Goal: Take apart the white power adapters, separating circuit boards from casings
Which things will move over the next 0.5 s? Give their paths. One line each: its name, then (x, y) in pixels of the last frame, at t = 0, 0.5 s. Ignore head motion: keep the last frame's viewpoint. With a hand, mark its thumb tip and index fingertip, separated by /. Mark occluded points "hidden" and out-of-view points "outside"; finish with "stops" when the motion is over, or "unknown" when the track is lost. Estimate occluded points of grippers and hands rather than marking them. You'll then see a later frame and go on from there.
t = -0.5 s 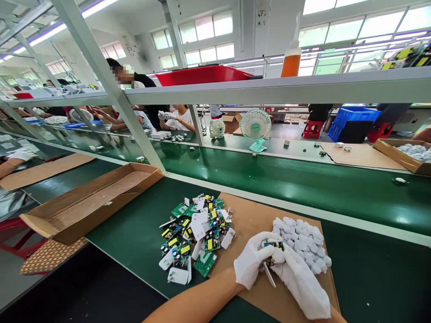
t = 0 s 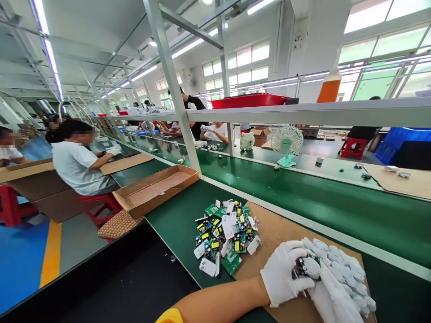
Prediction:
left hand: (317, 290)/(312, 257) (306, 277)/(309, 269)

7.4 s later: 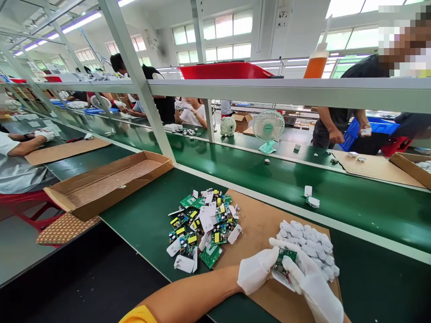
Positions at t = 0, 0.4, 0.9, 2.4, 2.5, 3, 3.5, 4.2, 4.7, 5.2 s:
green circuit board with white plug plate: (286, 262) (284, 260) (284, 263) (284, 261) (284, 262) (284, 261) (289, 268) stops
small round white plastic cap: hidden hidden hidden (286, 255) (285, 258) (286, 258) (291, 262) (288, 265) stops
left hand: (281, 246)/(299, 263) (279, 239)/(295, 252) unknown
right hand: (283, 254)/(274, 242) (281, 252)/(275, 244) (278, 256)/(271, 243) (280, 251)/(275, 243) (279, 257)/(273, 245) (282, 258)/(273, 248) (281, 256)/(275, 248) (286, 251)/(278, 244) (279, 263)/(274, 244) (288, 254)/(278, 243)

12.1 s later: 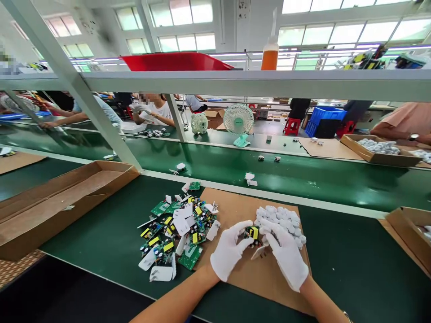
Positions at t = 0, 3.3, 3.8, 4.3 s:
circuit board with yellow transformer and white plate: (253, 235) hidden hidden (256, 246)
left hand: (253, 238)/(253, 222) (195, 273)/(219, 252) (230, 244)/(247, 236) (268, 268)/(266, 235)

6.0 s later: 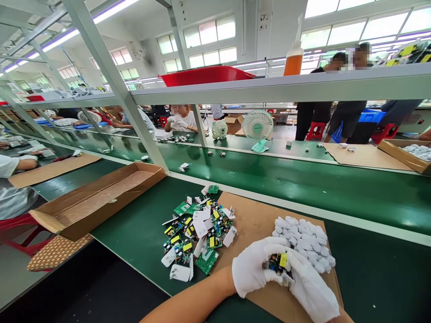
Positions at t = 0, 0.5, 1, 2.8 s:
circuit board with yellow transformer and white plate: (279, 263) (278, 255) (282, 265) (268, 247)
left hand: (291, 290)/(292, 253) (287, 284)/(284, 246) (290, 287)/(294, 251) (268, 240)/(276, 241)

